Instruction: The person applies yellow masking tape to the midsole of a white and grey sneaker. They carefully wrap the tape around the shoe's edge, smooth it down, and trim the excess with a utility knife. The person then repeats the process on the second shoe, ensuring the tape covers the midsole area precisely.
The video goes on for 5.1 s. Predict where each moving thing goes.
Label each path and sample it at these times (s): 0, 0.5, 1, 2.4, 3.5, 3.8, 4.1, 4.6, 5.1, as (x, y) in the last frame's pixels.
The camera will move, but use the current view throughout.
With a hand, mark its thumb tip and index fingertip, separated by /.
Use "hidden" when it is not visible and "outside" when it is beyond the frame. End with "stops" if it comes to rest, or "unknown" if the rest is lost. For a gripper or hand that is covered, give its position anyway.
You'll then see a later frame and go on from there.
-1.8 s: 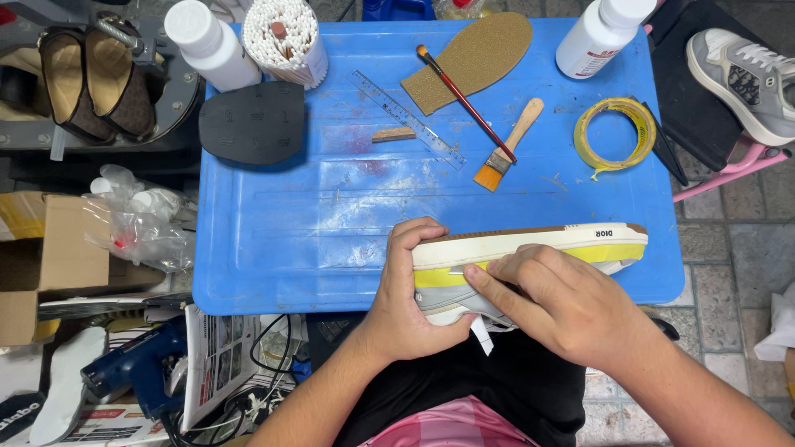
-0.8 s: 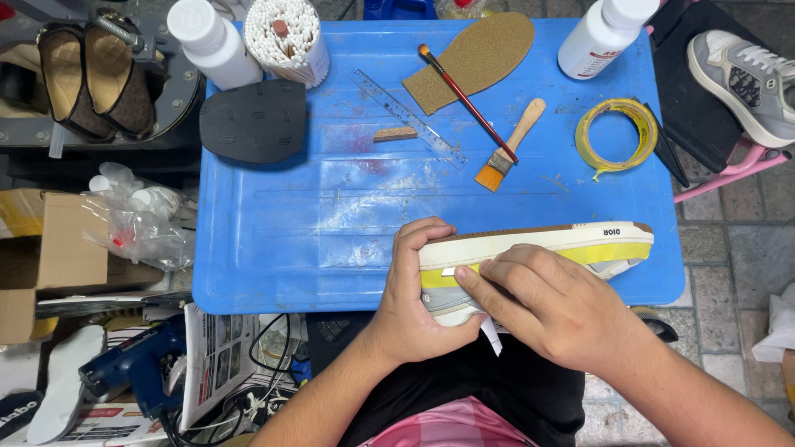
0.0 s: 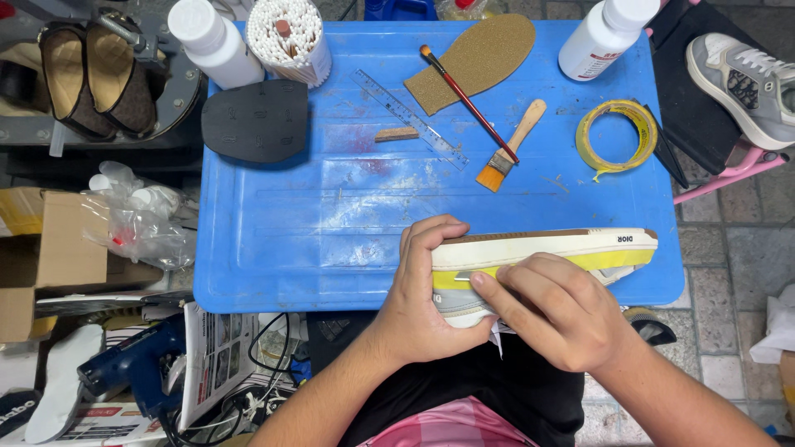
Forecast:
white and grey sneaker with yellow tape: (534, 266) (537, 269) (463, 294) (425, 361) (437, 354) (437, 353) (438, 350) stops
small utility knife blade with yellow grip: (478, 274) (475, 274) (587, 271) (468, 351) (472, 338) stops
left hand: (494, 316)/(457, 228) (495, 318)/(462, 230) (420, 322)/(384, 195) (437, 394)/(394, 278) (442, 394)/(431, 283) (443, 394)/(433, 288) (449, 389)/(436, 286) (453, 389)/(439, 286) (457, 391)/(440, 287)
right hand: (503, 297)/(482, 272) (502, 312)/(477, 272) (585, 279)/(589, 266) (471, 354)/(473, 341) (478, 351)/(479, 332) (478, 355)/(480, 334) (477, 352)/(478, 334) stops

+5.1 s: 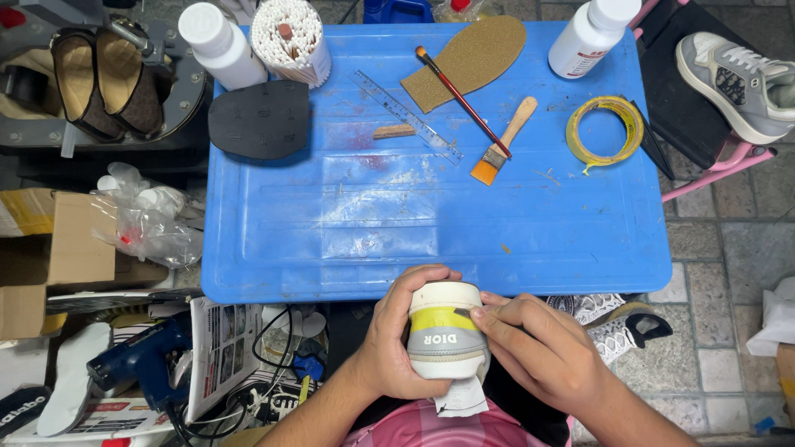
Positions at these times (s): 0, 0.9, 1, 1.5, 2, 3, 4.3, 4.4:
white and grey sneaker with yellow tape: (447, 332) (452, 331) (455, 331) (462, 333) (457, 323) (503, 329) (514, 335) (514, 338)
small utility knife blade with yellow grip: (471, 313) (469, 313) (471, 312) (479, 314) (497, 296) (522, 309) (531, 315) (532, 317)
left hand: (461, 370)/(443, 271) (463, 371)/(449, 271) (468, 371)/(452, 271) (475, 378)/(461, 275) (464, 360)/(455, 261) (514, 372)/(504, 268) (525, 381)/(516, 274) (526, 383)/(518, 275)
right hand: (484, 329)/(479, 306) (491, 336)/(481, 306) (493, 332)/(482, 306) (505, 336)/(491, 309) (507, 306)/(502, 294) (541, 325)/(537, 302) (548, 333)/(545, 308) (551, 333)/(545, 309)

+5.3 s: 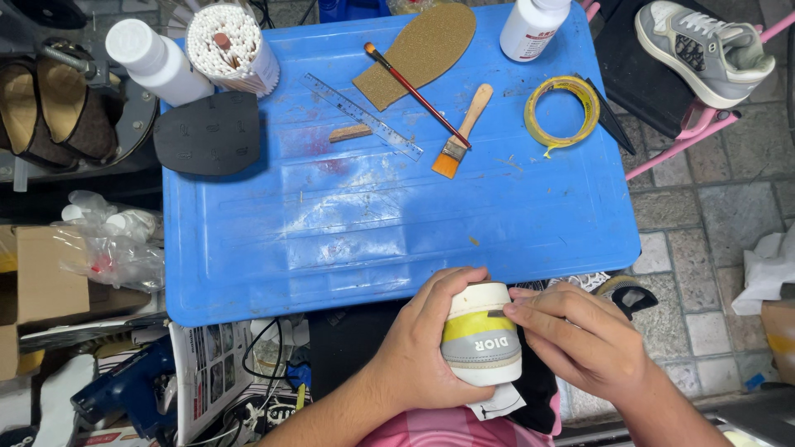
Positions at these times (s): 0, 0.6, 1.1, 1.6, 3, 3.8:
white and grey sneaker with yellow tape: (481, 335) (480, 337) (482, 335) (484, 331) (509, 315) (504, 323)
small utility knife blade with yellow grip: (503, 313) (495, 314) (491, 314) (489, 310) (544, 294) (531, 301)
left hand: (496, 381)/(481, 271) (496, 384)/(480, 273) (497, 382)/(481, 272) (497, 374)/(483, 269) (518, 359)/(509, 264) (516, 368)/(502, 273)
right hand: (522, 326)/(516, 305) (520, 333)/(506, 301) (528, 342)/(501, 298) (534, 341)/(501, 302) (553, 296)/(558, 279) (544, 314)/(541, 298)

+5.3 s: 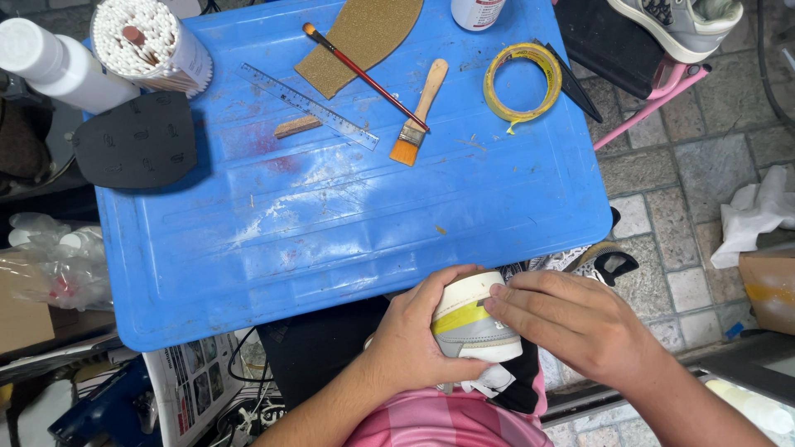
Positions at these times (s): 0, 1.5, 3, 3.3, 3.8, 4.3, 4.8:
white and grey sneaker with yellow tape: (476, 320) (297, 262) (299, 264) (300, 264) (301, 259) (298, 266) (296, 264)
small utility knife blade with yellow grip: (487, 302) (421, 232) (404, 237) (408, 235) (422, 233) (417, 236) (402, 233)
left hand: (490, 365)/(476, 267) (381, 282)/(373, 194) (390, 282)/(380, 196) (400, 289)/(379, 188) (400, 286)/(352, 195) (399, 291)/(349, 197) (396, 291)/(349, 198)
right hand: (515, 329)/(495, 295) (430, 237)/(433, 230) (422, 258)/(407, 237) (430, 251)/(415, 231) (436, 242)/(438, 237) (430, 243)/(428, 227) (424, 258)/(406, 241)

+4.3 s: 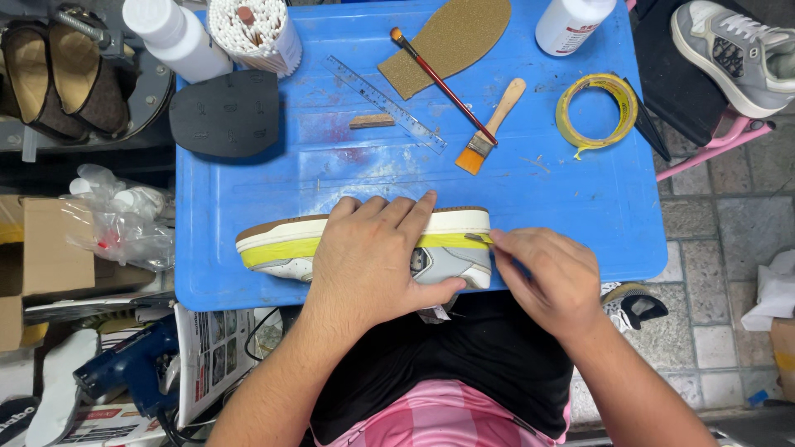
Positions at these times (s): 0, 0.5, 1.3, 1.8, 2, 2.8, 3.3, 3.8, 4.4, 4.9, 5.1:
white and grey sneaker with yellow tape: (368, 250) (365, 248) (364, 249) (373, 253) (384, 255) (419, 260) (420, 260) (419, 258) (418, 257) (423, 250) (416, 249)
small utility knife blade with yellow grip: (484, 240) (474, 234) (456, 234) (481, 234) (487, 233) (488, 252) (480, 254) (480, 250) (478, 246) (506, 210) (510, 201)
left hand: (462, 290)/(425, 192) (458, 289)/(425, 193) (457, 289)/(425, 193) (395, 283)/(355, 190) (388, 291)/(353, 206) (427, 299)/(379, 221) (430, 300)/(379, 214) (432, 296)/(385, 214) (431, 296)/(384, 211) (378, 266)/(349, 207) (345, 253)/(332, 203)
right hand: (495, 248)/(499, 231) (489, 262)/(479, 241) (475, 262)/(456, 236) (496, 236)/(496, 220) (498, 236)/(500, 223) (512, 268)/(499, 248) (509, 282)/(479, 251) (517, 285)/(480, 246) (528, 276)/(482, 243) (510, 215)/(511, 205) (511, 208)/(515, 198)

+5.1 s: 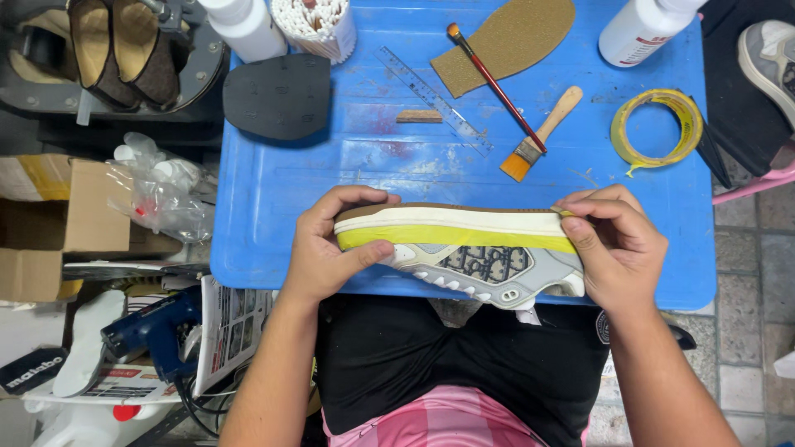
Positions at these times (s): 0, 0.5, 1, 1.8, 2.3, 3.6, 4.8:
white and grey sneaker with yellow tape: (462, 251) (465, 241) (503, 217) (508, 199) (502, 198) (484, 189) (473, 221)
small utility knife blade with yellow grip: (564, 212) (570, 201) (607, 155) (633, 145) (627, 150) (577, 196) (646, 217)
left hand: (393, 247)/(383, 195) (381, 234)/(383, 184) (370, 156)/(407, 169) (385, 188)/(398, 156) (423, 233)/(393, 156) (457, 225)/(482, 180) (352, 190)/(379, 174)
right hand: (564, 219)/(569, 210) (573, 207)/(575, 197) (620, 171)/(622, 161) (632, 160)/(656, 147) (624, 160)/(645, 153) (589, 194)/(593, 179) (641, 225)/(655, 218)

